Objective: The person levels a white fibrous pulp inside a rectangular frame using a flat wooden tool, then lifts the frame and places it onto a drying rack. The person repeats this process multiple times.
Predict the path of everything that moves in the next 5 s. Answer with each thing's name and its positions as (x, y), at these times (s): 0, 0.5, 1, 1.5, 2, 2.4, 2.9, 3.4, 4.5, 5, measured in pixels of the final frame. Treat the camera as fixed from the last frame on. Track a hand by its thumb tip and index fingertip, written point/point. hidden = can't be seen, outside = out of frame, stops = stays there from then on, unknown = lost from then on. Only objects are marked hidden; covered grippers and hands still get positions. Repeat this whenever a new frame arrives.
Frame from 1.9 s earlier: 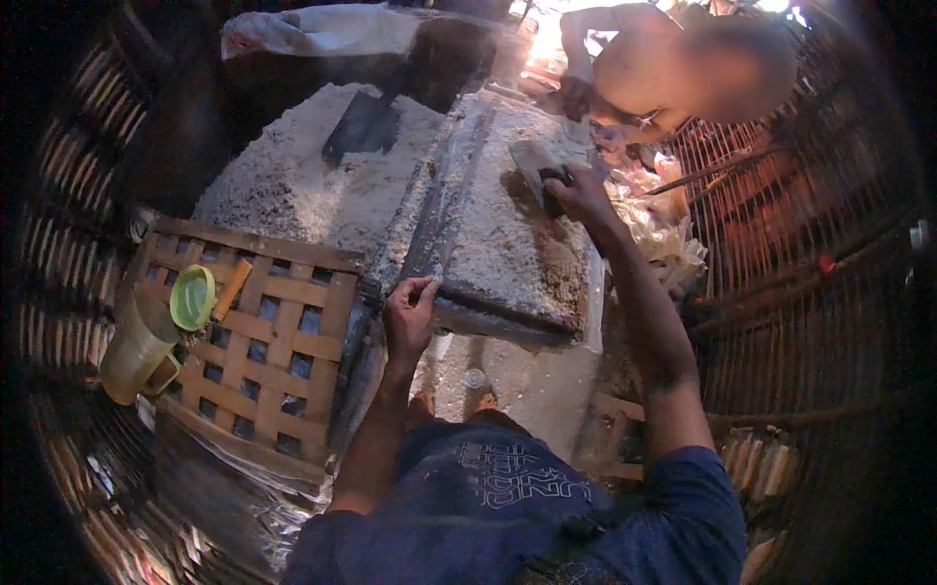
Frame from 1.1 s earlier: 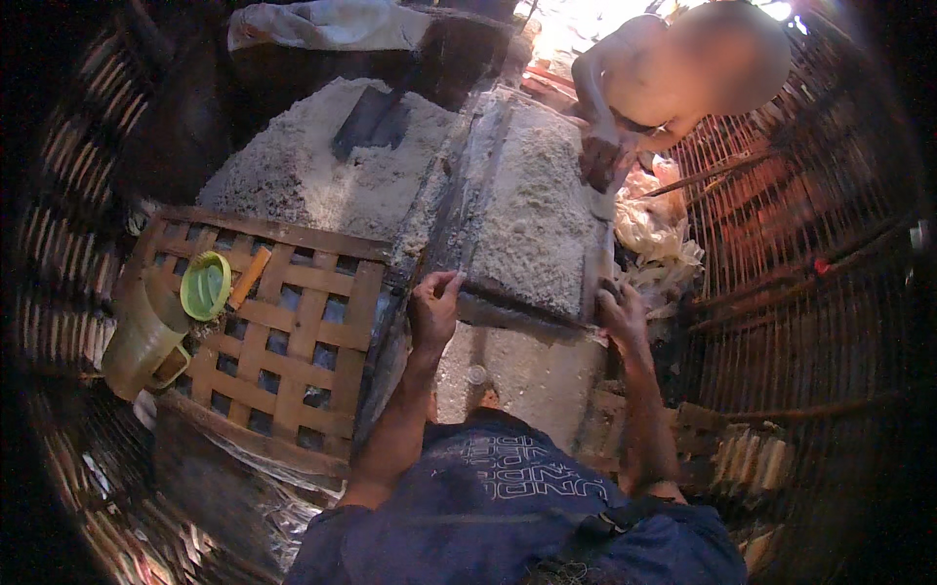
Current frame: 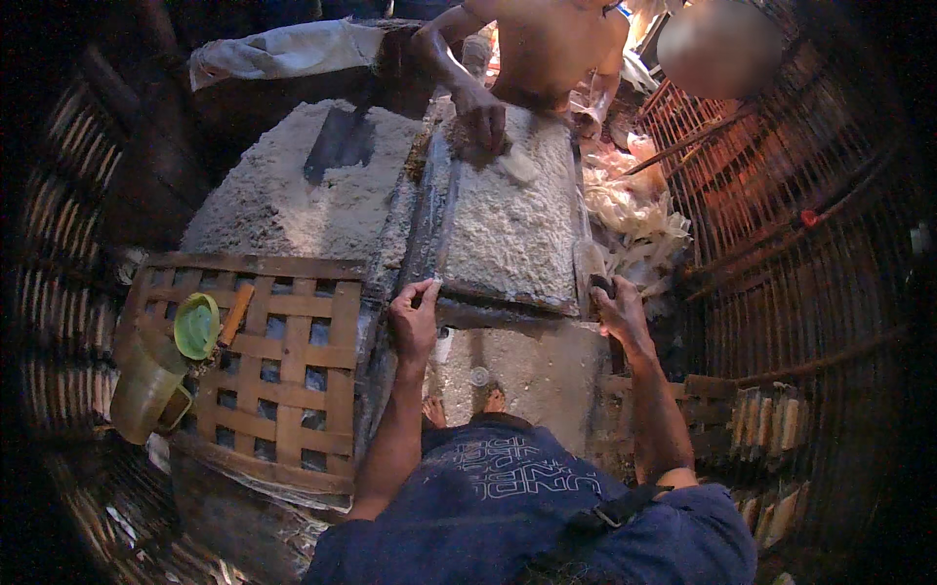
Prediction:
flat wooden trowel: (593, 275) (558, 290) (575, 250) (515, 245) (483, 221) (505, 269) (550, 226) (551, 225) (560, 239) (677, 306)
left hand: (435, 283)/(431, 280) (438, 282)/(436, 278) (433, 283)/(430, 278) (437, 284)/(434, 281) (436, 285)/(435, 282) (439, 284)/(437, 281) (437, 278)/(435, 275) (433, 277)/(429, 275) (432, 274)/(428, 270) (431, 313)/(423, 303)
right hand: (594, 285)/(593, 283) (578, 318)/(581, 296) (582, 251)/(587, 235) (513, 248)/(526, 222) (484, 228)/(489, 213) (525, 278)/(520, 260) (575, 254)/(564, 237) (559, 225)/(556, 228) (573, 244)/(571, 233) (660, 318)/(632, 320)

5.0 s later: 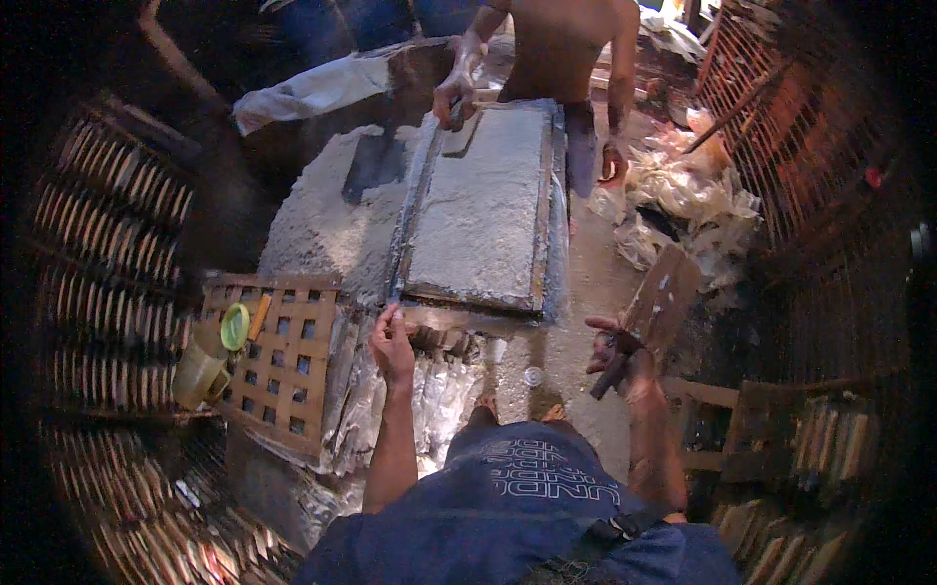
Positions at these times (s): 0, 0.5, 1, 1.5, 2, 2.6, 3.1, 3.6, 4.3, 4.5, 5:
flat wooden trowel: (654, 304) (638, 309) (634, 303) (637, 305) (622, 265) (625, 242) (637, 300) (520, 556) outside outside outside
woven tray with white pulp slab: (482, 208) (482, 208) (482, 208) (487, 228) (480, 218) (497, 200) (499, 203) (562, 377) outside outside outside
left hand: (396, 313)/(396, 305) (412, 345)/(389, 333) (397, 344)/(385, 333) (390, 301)/(384, 288) (378, 272)/(370, 264) (398, 228)/(408, 250) (397, 240)/(404, 261) (445, 302)/(442, 312) outside outside outside
right hand: (629, 319)/(596, 321) (602, 308)/(581, 304) (601, 306)/(577, 303) (604, 301)/(568, 307) (592, 276)/(569, 282) (587, 248)/(574, 247) (599, 303)/(596, 300) (514, 519)/(518, 499) outside outside outside

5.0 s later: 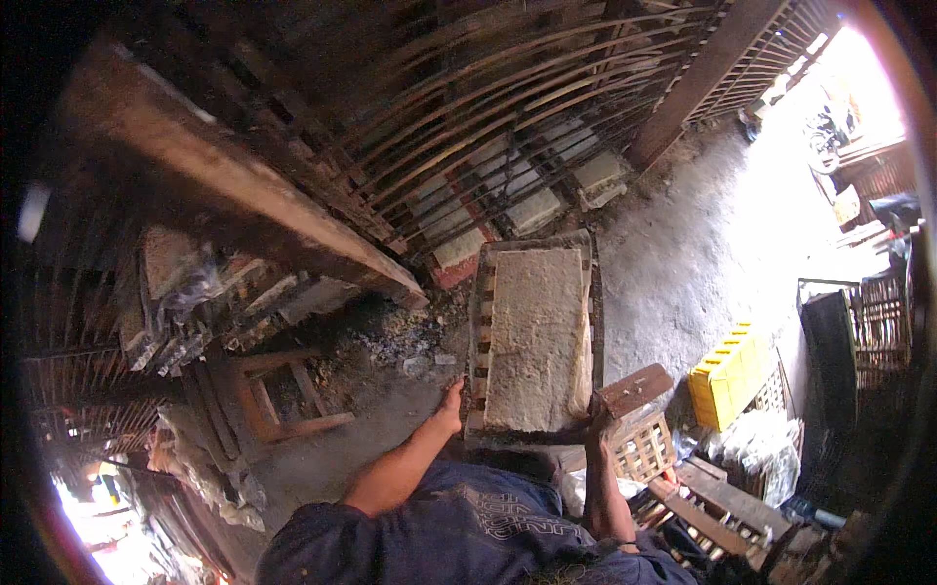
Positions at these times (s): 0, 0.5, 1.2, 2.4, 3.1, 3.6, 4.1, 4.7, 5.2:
flat wooden trowel: (632, 393) (613, 293) (565, 236) (620, 346) (522, 265) (470, 387) (386, 405) (314, 524) (347, 511)
woven tray with white pulp slab: (534, 336) (535, 276) (489, 237) (455, 230) (455, 230) (455, 230) hidden hidden hidden
left hand: (464, 380)/(478, 386) (489, 339)/(491, 353) (455, 281)/(452, 285) (486, 425)/(477, 429) (518, 476)/(524, 477) (515, 522)/(517, 519) (500, 534)/(504, 528) (458, 565)/(461, 562) outside
right hand: (603, 397)/(595, 404) (599, 300)/(599, 309) (550, 241)/(545, 243) (609, 352)/(606, 354) (534, 281)/(542, 282) (484, 387)/(498, 385) (381, 409)/(391, 401) (308, 525)/(311, 514) (343, 514)/(349, 504)

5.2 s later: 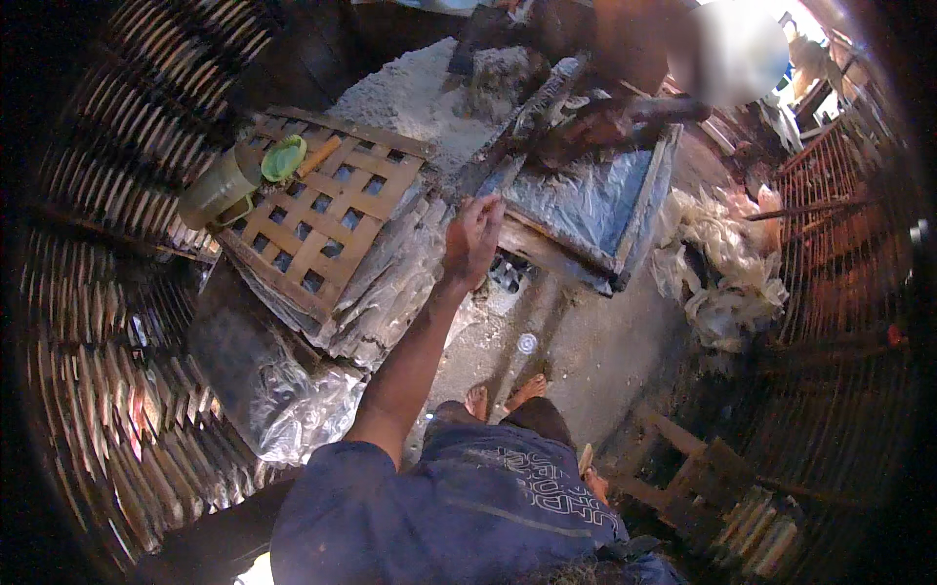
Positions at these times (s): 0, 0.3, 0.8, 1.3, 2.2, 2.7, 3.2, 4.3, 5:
flat wooden trowel: (586, 462) (622, 404) (613, 384) (585, 397) (598, 419) (584, 419) (571, 429) (543, 213) (523, 216)
left hand: (495, 219)/(491, 202) (503, 187)/(493, 175) (506, 202)/(502, 185) (511, 209)/(506, 192) (503, 199)/(498, 181) (505, 199)/(501, 183) (504, 194)/(501, 180) (497, 202)/(498, 191) (497, 200)/(497, 194)
right hand: (590, 461)/(586, 471) (625, 404)/(622, 413) (617, 384)/(613, 393) (586, 403)/(586, 413) (604, 423)/(599, 433) (587, 420)/(583, 428) (571, 427)/(568, 438) (558, 210)/(567, 207) (524, 237)/(538, 231)

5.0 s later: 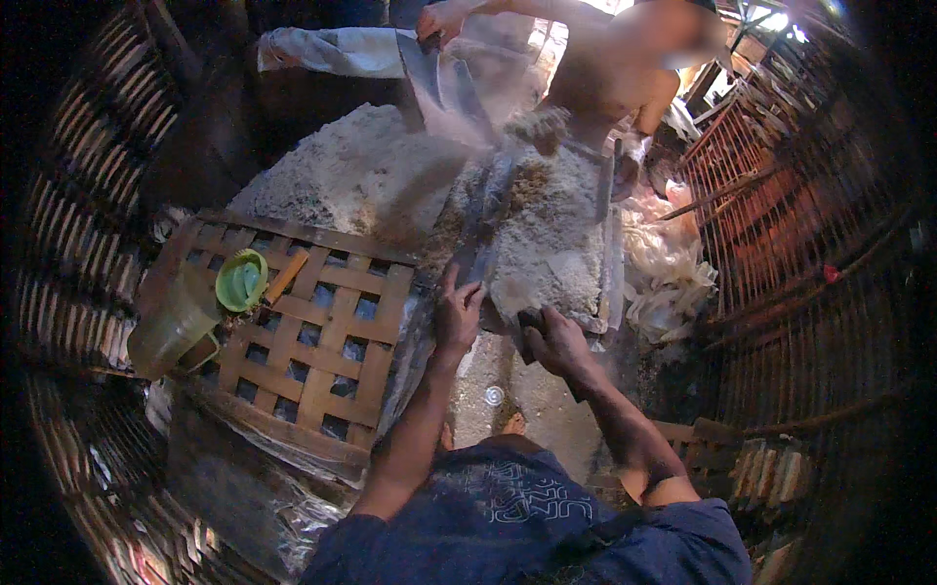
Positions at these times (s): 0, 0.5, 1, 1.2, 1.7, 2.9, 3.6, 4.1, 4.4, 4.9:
flat wooden trowel: (520, 310) (544, 239) (566, 291) (596, 318) (609, 271) (608, 181) (599, 261) (562, 255) (560, 264) (562, 269)
right hand: (528, 332)/(536, 321) (548, 237)/(551, 232) (573, 320)/(573, 308) (616, 328)/(621, 315) (627, 280)/(628, 268) (620, 194)/(619, 189) (610, 277)/(613, 270) (578, 261)/(579, 265) (560, 281)/(563, 272) (560, 282)/(564, 277)

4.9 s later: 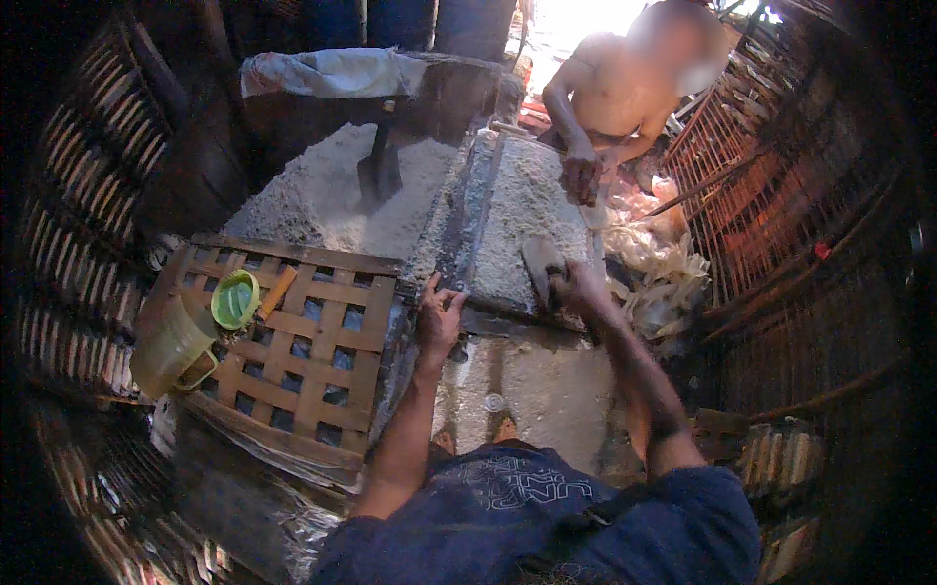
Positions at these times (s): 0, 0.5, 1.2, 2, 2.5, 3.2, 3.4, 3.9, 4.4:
flat wooden trowel: (545, 271) (592, 277) (596, 314) (593, 323) (586, 286) (502, 258) (504, 262) (529, 281) (557, 270)
right hand: (544, 283)/(548, 278) (591, 287)/(593, 279) (610, 329)/(609, 321) (604, 355)/(603, 342) (583, 285)/(593, 274) (492, 266)/(508, 248) (505, 257)/(514, 252) (546, 293)/(540, 275) (577, 287)/(567, 268)

